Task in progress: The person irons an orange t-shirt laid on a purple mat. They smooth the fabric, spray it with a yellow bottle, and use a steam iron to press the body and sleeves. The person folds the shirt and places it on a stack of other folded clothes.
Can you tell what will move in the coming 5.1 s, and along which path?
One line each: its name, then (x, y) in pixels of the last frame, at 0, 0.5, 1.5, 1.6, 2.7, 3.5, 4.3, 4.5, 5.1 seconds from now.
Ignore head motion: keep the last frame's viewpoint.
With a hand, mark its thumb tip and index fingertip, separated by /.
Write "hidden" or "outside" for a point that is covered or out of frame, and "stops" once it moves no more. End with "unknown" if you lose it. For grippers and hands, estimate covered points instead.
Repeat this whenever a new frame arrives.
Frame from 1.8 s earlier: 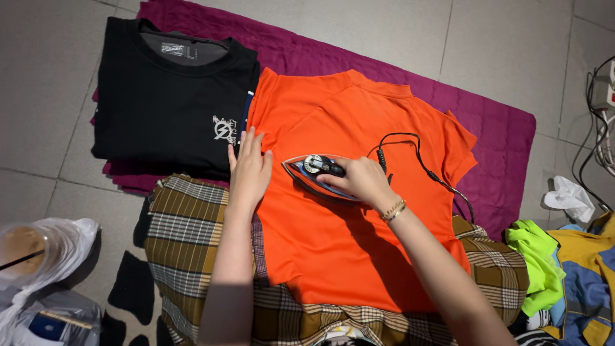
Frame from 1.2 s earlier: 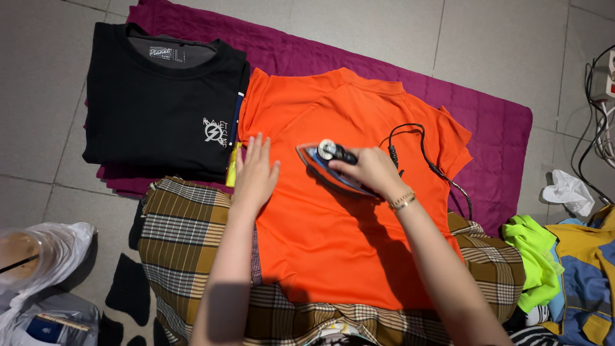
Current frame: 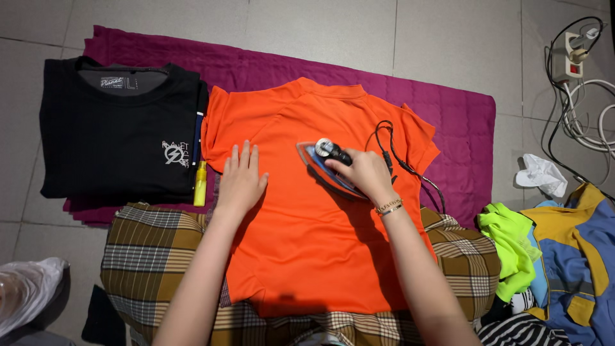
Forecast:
blue and chrome iron with black handle: (335, 169) (343, 143) (323, 136) (326, 121) (302, 135) (285, 123) (303, 106) (305, 125) (314, 128)
right hand: (329, 161)/(346, 158) (334, 131)/(354, 143) (315, 122)/(340, 133) (317, 104)/(338, 123) (294, 123)/(316, 138) (276, 108)/(301, 123) (294, 89)/(319, 106) (295, 113)/(317, 126) (307, 115)/(328, 130)

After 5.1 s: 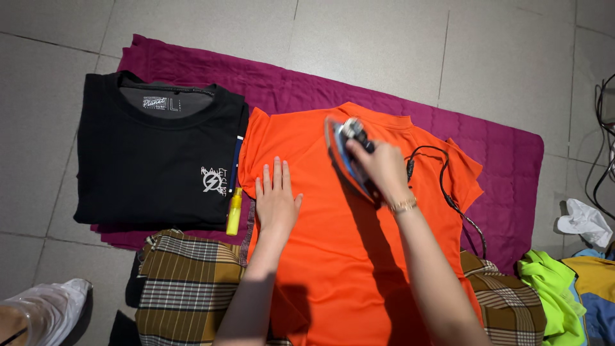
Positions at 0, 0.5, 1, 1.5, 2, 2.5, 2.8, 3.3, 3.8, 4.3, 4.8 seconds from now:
blue and chrome iron with black handle: (353, 157) (334, 158) (334, 202) (342, 194) (339, 184) (317, 205) (311, 212) (300, 212) (341, 192) (348, 206) (368, 194)
left hand: (300, 196)/(282, 162) (299, 195)/(280, 162) (285, 188)/(272, 163) (283, 190)/(269, 164) (251, 179)/(233, 153) (240, 180)/(221, 155) (242, 180)/(224, 156) (244, 181)/(228, 156) (273, 194)/(266, 169) (296, 197)/(283, 164) (300, 197)/(285, 165)
right hand: (347, 144)/(365, 160) (326, 143)/(347, 157) (330, 200)/(342, 181) (336, 189)/(351, 182) (333, 171)/(350, 185) (309, 203)/(330, 195) (301, 211)/(318, 198) (290, 214)/(301, 190) (335, 181)/(358, 189) (344, 204)/(354, 185) (365, 180)/(377, 193)

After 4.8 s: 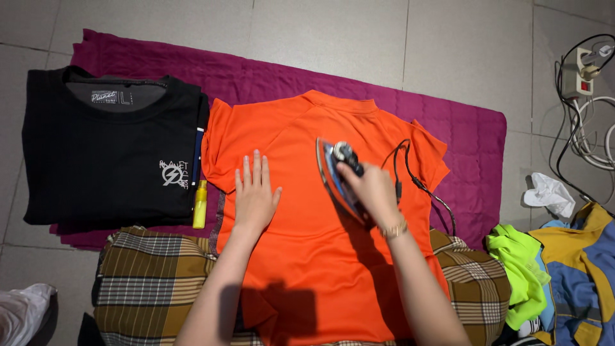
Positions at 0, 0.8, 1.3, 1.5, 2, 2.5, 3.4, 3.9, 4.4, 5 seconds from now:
blue and chrome iron with black handle: (345, 180) (330, 175) (324, 141) (330, 174) (352, 152) (341, 138) (357, 174) (357, 190) (331, 225) (311, 217)
left hand: (280, 188)/(262, 157) (281, 190)/(264, 158) (281, 191)/(265, 158) (281, 190)/(264, 157) (281, 190)/(265, 158) (281, 189)/(265, 157) (280, 190)/(264, 158) (277, 190)/(262, 159) (265, 184)/(253, 156) (252, 178)/(241, 152)
right hand: (340, 165)/(354, 178) (325, 166)/(339, 167) (316, 128)/(335, 146) (324, 166)/(339, 169) (343, 137)/(363, 153) (333, 120)/(352, 141) (350, 165)/(369, 172) (350, 178)/(368, 187) (321, 228)/(333, 208) (300, 218)/(319, 204)

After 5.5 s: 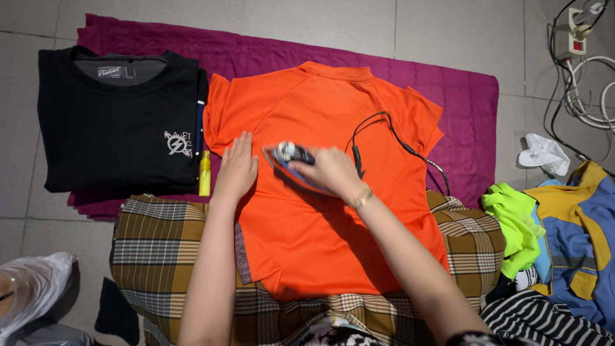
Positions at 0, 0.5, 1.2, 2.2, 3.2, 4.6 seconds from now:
blue and chrome iron with black handle: (303, 169) (345, 150) (353, 153) (348, 164) (349, 142) (363, 176)
left hand: (256, 157)/(248, 134) (263, 165)/(251, 136) (272, 159)/(261, 132) (294, 163)/(279, 137) stops
right hand: (291, 165)/(305, 155) (336, 136)/(357, 149) (344, 140)/(364, 151) (340, 160)/(353, 156) (344, 133)/(364, 140) (358, 172)/(376, 172)

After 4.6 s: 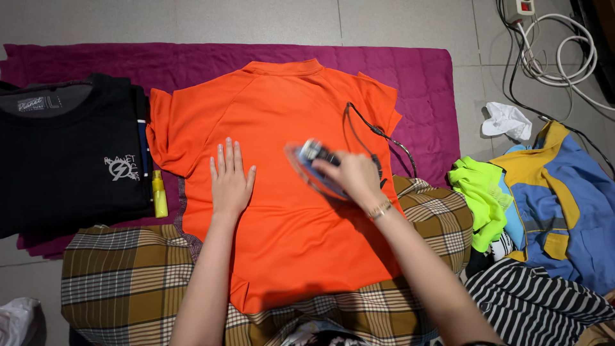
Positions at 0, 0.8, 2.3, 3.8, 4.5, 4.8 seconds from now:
blue and chrome iron with black handle: (321, 169) (349, 136) (336, 115) (347, 121) (361, 132) (357, 163)
left hand: (253, 167)/(234, 143) (254, 167)/(235, 142) (288, 155)/(273, 130) stops
right hand: (314, 166)/(335, 163) (344, 122)/(364, 133) (331, 94)/(345, 112) (342, 107)/(358, 117) (355, 125)/(370, 125) (353, 164)/(363, 153)

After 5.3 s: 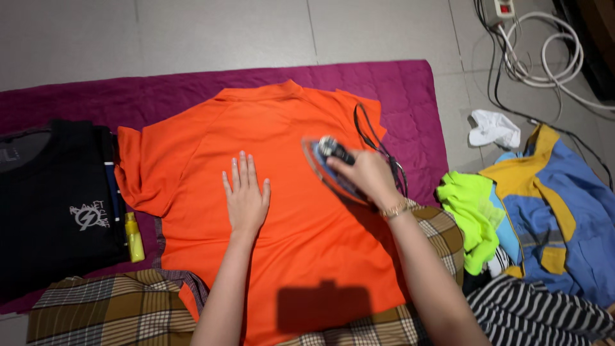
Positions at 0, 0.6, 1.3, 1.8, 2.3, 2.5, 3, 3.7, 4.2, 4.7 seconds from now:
blue and chrome iron with black handle: (337, 169) (308, 135) (291, 134) (327, 152) (312, 171) (305, 147) (374, 139) (427, 85) (418, 116) (418, 121)
left hand: (266, 181)/(247, 156) (268, 181)/(249, 156) (267, 181)/(245, 156) (267, 180)/(245, 157) (267, 180)/(245, 156) (267, 180)/(245, 156) (264, 180)/(242, 155) (325, 174)/(316, 145) (326, 184)/(319, 156) (291, 193)/(280, 165)
right hand: (329, 161)/(344, 159) (299, 123)/(320, 134) (283, 122)/(306, 134) (322, 138)/(347, 150) (305, 163)/(326, 165) (299, 131)/(320, 145) (382, 124)/(387, 138) (418, 109)/(426, 101) (401, 143)/(402, 145) (332, 165)/(332, 160)

